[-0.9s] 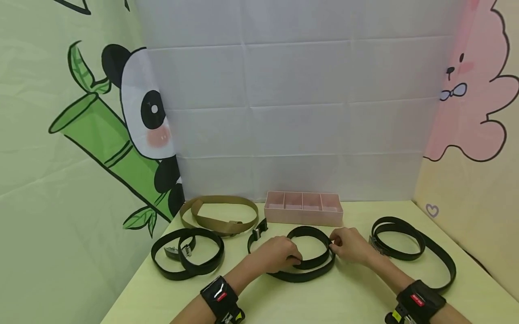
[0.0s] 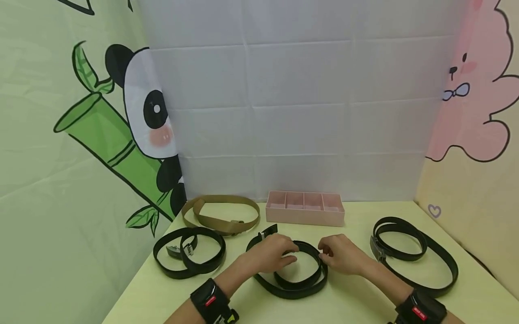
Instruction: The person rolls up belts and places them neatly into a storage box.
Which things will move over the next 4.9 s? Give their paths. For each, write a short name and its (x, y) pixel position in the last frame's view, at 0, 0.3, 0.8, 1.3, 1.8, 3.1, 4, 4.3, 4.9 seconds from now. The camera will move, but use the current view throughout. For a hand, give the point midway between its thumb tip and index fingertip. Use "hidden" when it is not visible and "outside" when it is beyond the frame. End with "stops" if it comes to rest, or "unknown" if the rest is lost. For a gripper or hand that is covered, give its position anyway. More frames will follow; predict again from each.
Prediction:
black belt with metal buckle: (292, 268) (292, 268) (292, 268) (296, 269) (311, 277) (312, 280) (310, 277) (310, 277) (301, 275)
left hand: (290, 259) (292, 247) (293, 247) (288, 250) (276, 250) (284, 252) (274, 247) (252, 264) (263, 239)
right hand: (310, 254) (303, 243) (302, 247) (320, 251) (346, 261) (302, 252) (298, 255) stops

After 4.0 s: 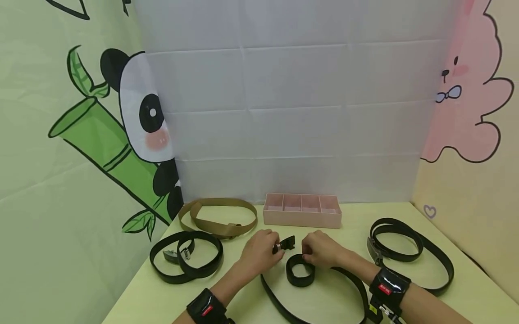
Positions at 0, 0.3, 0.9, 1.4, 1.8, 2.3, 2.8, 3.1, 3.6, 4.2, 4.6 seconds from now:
black belt with metal buckle: (308, 279) (308, 280) (299, 277) (298, 278) (303, 277) (303, 278) (297, 274) (301, 277) (300, 282) (298, 279) (298, 285)
left hand: (272, 250) (250, 267) (260, 242) (246, 247) (274, 239) (263, 274) (257, 253) (281, 246) (266, 268) (275, 253) (285, 262)
right hand: (296, 257) (296, 257) (298, 260) (300, 260) (297, 262) (296, 262) (296, 266) (293, 270) stops

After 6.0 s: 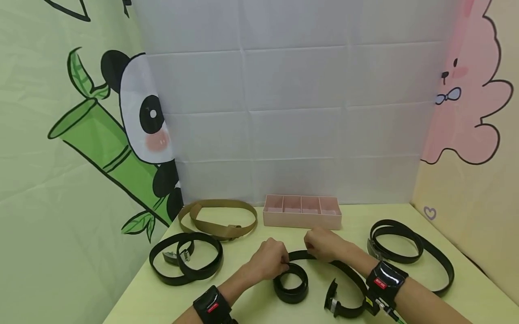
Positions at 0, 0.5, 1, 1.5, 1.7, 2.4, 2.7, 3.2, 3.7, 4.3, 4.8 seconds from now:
black belt with metal buckle: (302, 283) (301, 279) (300, 280) (298, 281) (299, 281) (284, 283) (283, 285) (283, 284) (289, 287) (294, 290) (294, 290)
left hand: (280, 268) (278, 265) (280, 260) (279, 261) (278, 260) (275, 258) (275, 259) (281, 261) (287, 265) (293, 265) (268, 259)
right hand: (302, 252) (314, 265) (315, 274) (324, 289) outside outside (288, 299) (300, 292) (302, 270) (296, 267) (298, 269)

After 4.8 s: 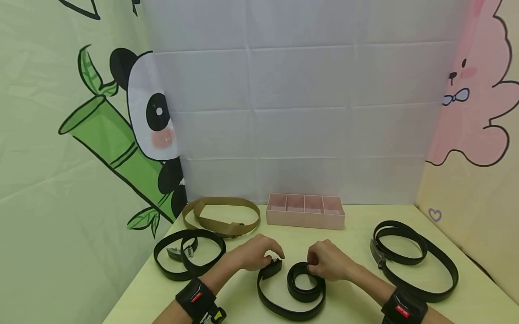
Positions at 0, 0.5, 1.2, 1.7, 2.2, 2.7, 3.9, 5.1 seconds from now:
black belt with metal buckle: (296, 289) (296, 289) (292, 289) (292, 292) (291, 293) (291, 289) (291, 294) (297, 276)
left hand: (270, 257) (266, 262) (273, 247) (294, 253) (258, 277) (260, 267) (282, 274) (286, 259)
right hand: (300, 268) (302, 269) (296, 277) (292, 280) (292, 279) (292, 280) (287, 276) (307, 282)

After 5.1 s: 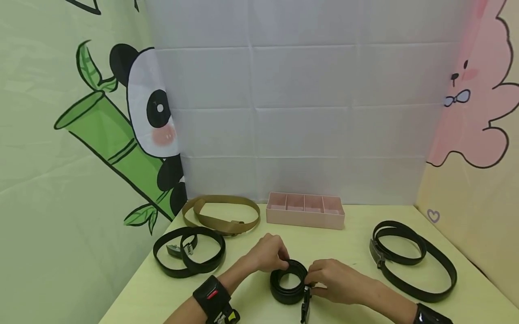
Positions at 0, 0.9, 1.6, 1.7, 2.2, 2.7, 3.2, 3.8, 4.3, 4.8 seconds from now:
black belt with metal buckle: (289, 283) (294, 284) (294, 279) (295, 274) (299, 249) (301, 242) (305, 239) (329, 212) (331, 192) (333, 194)
left hand: (280, 264) (280, 266) (282, 261) (285, 256) (280, 233) (282, 226) (289, 222) (312, 210) (321, 198) (324, 201)
right hand: (299, 291) (302, 279) (300, 256) (301, 253) (301, 255) (302, 252) (303, 249) (326, 212) (326, 194) (329, 199)

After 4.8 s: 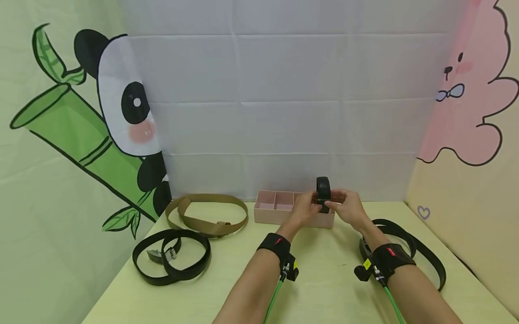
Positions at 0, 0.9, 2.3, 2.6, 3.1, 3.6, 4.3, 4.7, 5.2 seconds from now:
black belt with metal buckle: (323, 193) (323, 203) (325, 207) stops
black belt with gray buckle: (404, 249) (404, 249) (400, 260) (398, 261) (365, 278) (300, 286) (291, 286) (286, 286) (290, 284)
left hand: (314, 199) (313, 208) (367, 272) (367, 279) (307, 283) (234, 287) (254, 274) (254, 273) (261, 253)
right hand: (319, 198) (315, 213) (385, 260) (384, 262) (361, 285) (300, 300) (285, 297) (279, 290) (309, 258)

